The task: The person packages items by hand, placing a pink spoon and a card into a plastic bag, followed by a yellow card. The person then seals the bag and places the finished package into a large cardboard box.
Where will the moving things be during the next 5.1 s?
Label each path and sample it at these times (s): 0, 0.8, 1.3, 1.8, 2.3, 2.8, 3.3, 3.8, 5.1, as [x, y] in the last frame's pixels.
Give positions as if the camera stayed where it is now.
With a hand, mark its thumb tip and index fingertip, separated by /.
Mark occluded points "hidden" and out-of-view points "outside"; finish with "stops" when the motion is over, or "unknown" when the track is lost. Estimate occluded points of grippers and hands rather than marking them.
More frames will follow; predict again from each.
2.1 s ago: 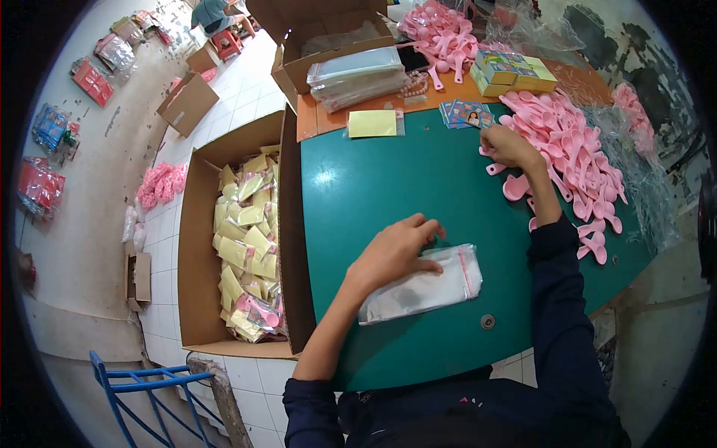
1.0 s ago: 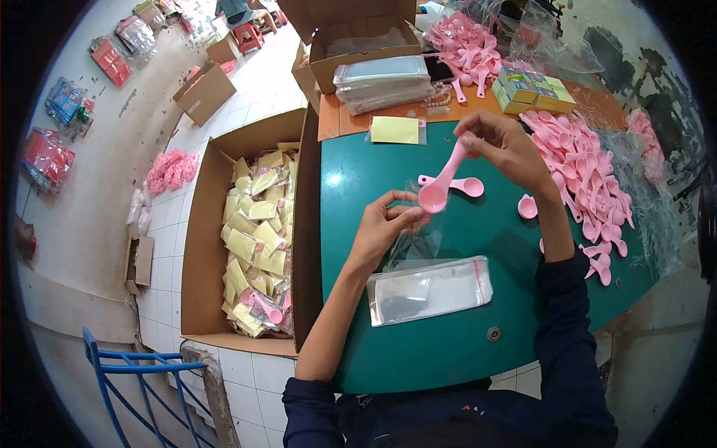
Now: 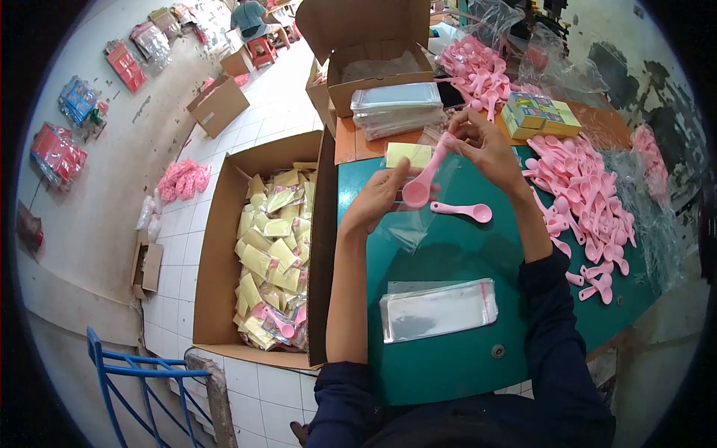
pink plastic spoon: [430, 171] [401, 217] [406, 225] [406, 228] [405, 228] [417, 232] [434, 205] [416, 254] hidden
clear plastic bag: [418, 204] [412, 197] [416, 211] [415, 213] [420, 209] [426, 220] [436, 191] [414, 239] [409, 232]
picture card with yellow back: [505, 154] [501, 147] [468, 183] [463, 192] [446, 189] [431, 206] [423, 188] [411, 224] [406, 223]
left hand: [409, 159]/[427, 173] [408, 175]/[419, 185] [422, 185]/[430, 193] [425, 190]/[434, 198] [424, 188]/[430, 192] [435, 201]/[428, 175] [400, 204]/[399, 166] [406, 258]/[395, 229] [400, 258]/[382, 224]
right hand: [445, 138]/[449, 134] [505, 163]/[503, 144] [476, 182]/[457, 162] [477, 188]/[453, 173] [462, 183]/[468, 178] [445, 206]/[450, 195] [448, 182]/[455, 179] [429, 270]/[427, 259] [409, 279]/[409, 271]

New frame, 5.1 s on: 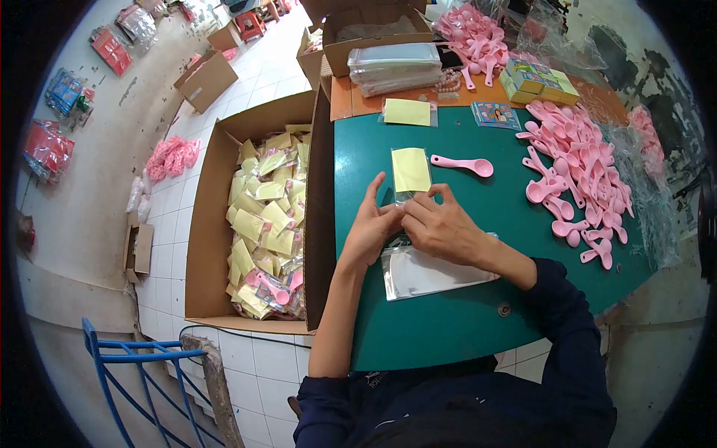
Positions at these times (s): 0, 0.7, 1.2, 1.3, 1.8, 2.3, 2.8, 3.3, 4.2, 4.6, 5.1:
pink plastic spoon: hidden [425, 199] [427, 201] [425, 200] [426, 203] [432, 189] [434, 188] [427, 190] [429, 198] [428, 199] [410, 136]
pink plastic spoon: [463, 165] [463, 165] [463, 165] [463, 165] [463, 165] [463, 165] [463, 165] [463, 165] [463, 165] [463, 165] [442, 162]
clear plastic bag: [411, 181] [415, 195] [412, 188] [411, 190] [414, 193] [421, 190] [416, 175] [412, 173] [411, 181] [410, 182] [399, 118]
picture card with yellow back: [410, 169] [407, 174] [409, 174] [408, 174] [407, 175] [410, 171] [414, 169] [411, 166] [408, 175] [408, 176] [398, 113]
left hand: [402, 209]/[381, 176] [412, 201]/[404, 182] [406, 207]/[394, 178] [408, 207]/[396, 177] [409, 205]/[417, 196] [394, 197]/[397, 185] [410, 205]/[405, 196] [401, 194]/[404, 188] [403, 198]/[394, 195] [403, 200]/[393, 185] [452, 247]/[453, 224]
right hand: [413, 230]/[412, 221] [591, 134]/[589, 120] [422, 247]/[418, 237] [436, 241]/[433, 234] [579, 140]/[577, 126] [442, 195]/[439, 188] [441, 201]/[446, 191] [442, 201]/[444, 191] [437, 191]/[441, 189] [436, 193]/[428, 179] [440, 158]/[441, 144]

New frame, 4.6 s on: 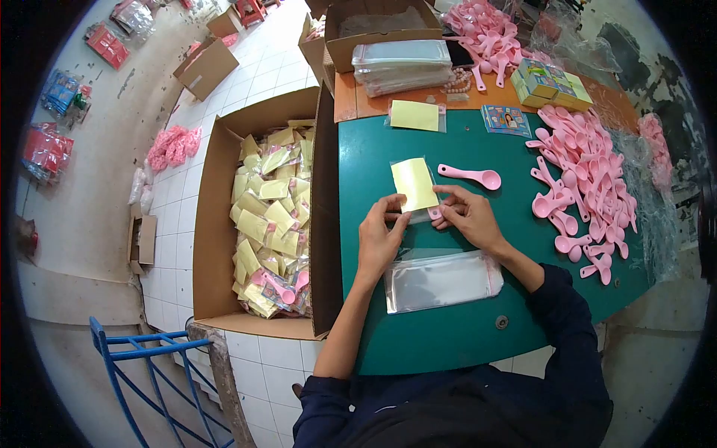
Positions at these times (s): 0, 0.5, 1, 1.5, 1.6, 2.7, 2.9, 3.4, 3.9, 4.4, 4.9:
pink plastic spoon: [434, 212] [416, 146] stops
pink plastic spoon: [469, 175] [449, 172] [495, 215] [485, 221] [486, 208] [475, 214] [458, 225] [425, 252] [380, 195] [408, 197] [417, 210]
clear plastic bag: [416, 190] [406, 124] stops
clear plastic bag: [444, 279] [444, 279] [448, 279] [448, 275] [444, 262] [442, 254] [441, 253] [431, 249] [401, 168] [423, 179] [436, 194]
picture card with yellow back: [414, 185] [405, 119] stops
picture card with yellow back: hidden [514, 124] [514, 124] [514, 124] [514, 124] [514, 124] [514, 124] [514, 124] [520, 120] [484, 153] [464, 191]
left hand: [408, 214]/[399, 197] [455, 265]/[457, 242] [458, 256]/[458, 247] [452, 244]/[446, 238] [443, 236]/[436, 227] [444, 239]/[435, 208] [444, 232]/[437, 205] [414, 218]/[441, 215] [394, 137]/[415, 150] [433, 149]/[443, 164] [453, 178]/[456, 158]
right hand: [442, 207]/[435, 192] [448, 169]/[449, 153] [477, 191]/[468, 171] [476, 198]/[476, 188] [488, 182]/[490, 171] [484, 177]/[488, 169] [465, 194]/[468, 188] [493, 161]/[467, 167] [523, 115]/[531, 107] [496, 141]/[497, 130] [477, 186]/[469, 168]

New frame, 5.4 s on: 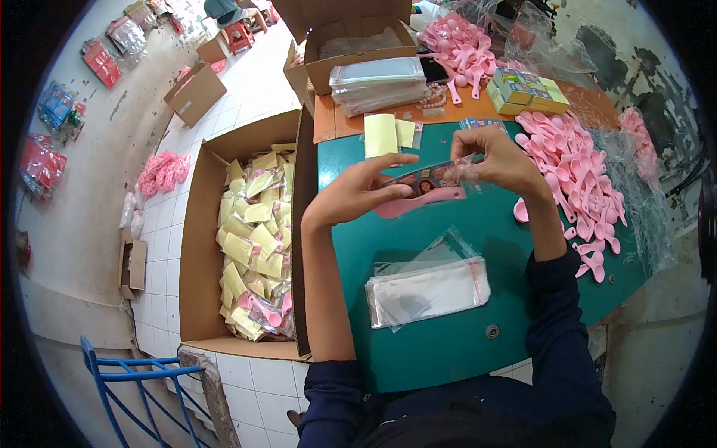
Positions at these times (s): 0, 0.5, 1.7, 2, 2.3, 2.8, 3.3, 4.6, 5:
pink plastic spoon: [420, 200] [430, 177] hidden hidden [417, 231] [422, 225] [424, 223] [421, 230] [384, 166]
clear plastic bag: [428, 187] [434, 168] [404, 208] [402, 213] [404, 218] [410, 217] [405, 210] [402, 211] [372, 146]
picture card with yellow back: [426, 179] [424, 160] [402, 194] [402, 202] [401, 202] [401, 202] [400, 201] [398, 206] [371, 141]
left hand: [411, 192]/[415, 159] [388, 170]/[373, 134] [400, 248]/[390, 214] [396, 242]/[384, 212] [396, 241]/[391, 215] [399, 238]/[413, 235] [400, 241]/[396, 239] [397, 241]/[385, 217] [436, 261]/[431, 232]
right hand: [448, 177]/[455, 171] [452, 162]/[455, 155] [413, 261]/[415, 254] [410, 269]/[412, 261] [457, 269]/[458, 256] [452, 244]/[441, 210] [431, 235]/[435, 227] [426, 222]/[419, 209] [457, 160]/[455, 136]

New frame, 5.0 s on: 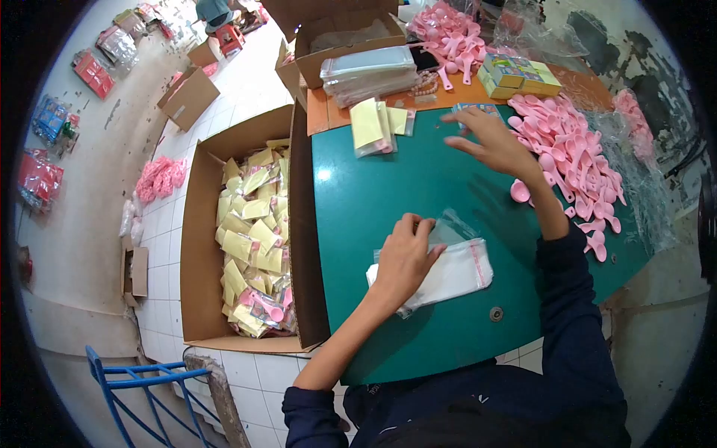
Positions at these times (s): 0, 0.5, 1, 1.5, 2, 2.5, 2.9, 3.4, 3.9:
pink plastic spoon: [523, 190] [522, 176] [472, 176] [454, 200] [433, 211] [407, 196] [435, 235] [392, 231] [401, 208]
clear plastic bag: [436, 255] [436, 226] [436, 225] [443, 219] [429, 208] [410, 196] [433, 217] [417, 209] [419, 191]
picture card with yellow back: [482, 110] [482, 110] [482, 110] [482, 110] [482, 110] [481, 113] [480, 115] [489, 109] [455, 166]
left hand: [435, 244]/[428, 215] [438, 216]/[435, 214] [437, 218]/[432, 205] [438, 214]/[439, 195] [416, 195]/[436, 202] [395, 187]/[419, 185] [409, 205]/[443, 210] [413, 185]/[426, 204] [422, 168]/[429, 177]
right hand: [450, 141]/[447, 118] [528, 177]/[529, 170] [474, 174]/[469, 170] [459, 179]/[450, 172] [442, 174]/[436, 163] [465, 120]/[447, 111] [487, 118]/[497, 110] [495, 100]/[496, 93] [463, 159]/[468, 149]

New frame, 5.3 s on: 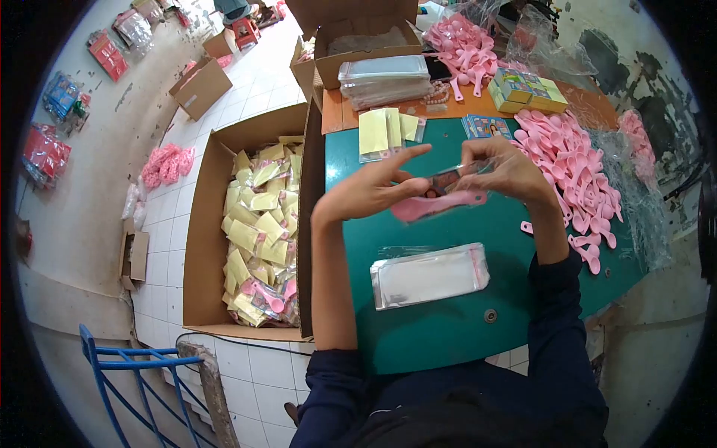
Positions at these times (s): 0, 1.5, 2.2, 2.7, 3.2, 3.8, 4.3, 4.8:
pink plastic spoon: [439, 204] [436, 250] [429, 264] [425, 254] stops
clear plastic bag: [445, 192] [420, 236] [419, 251] [416, 244] [422, 253] [412, 238] stops
picture card with yellow back: [444, 181] [418, 227] [412, 236] [411, 227] [415, 228] [408, 230] stops
left hand: [427, 192]/[429, 148] [416, 282]/[407, 246] [412, 280]/[425, 270] [405, 277]/[412, 263] [391, 272]/[389, 254] [408, 272]/[403, 268] [402, 265]/[395, 264] [403, 270]/[401, 254]
right hand: [461, 184]/[465, 179] [431, 300]/[431, 289] [599, 160]/[601, 155] [441, 271]/[437, 256] [446, 266]/[446, 257] [437, 257]/[438, 256] [439, 250]/[444, 248] [438, 251]/[437, 245]

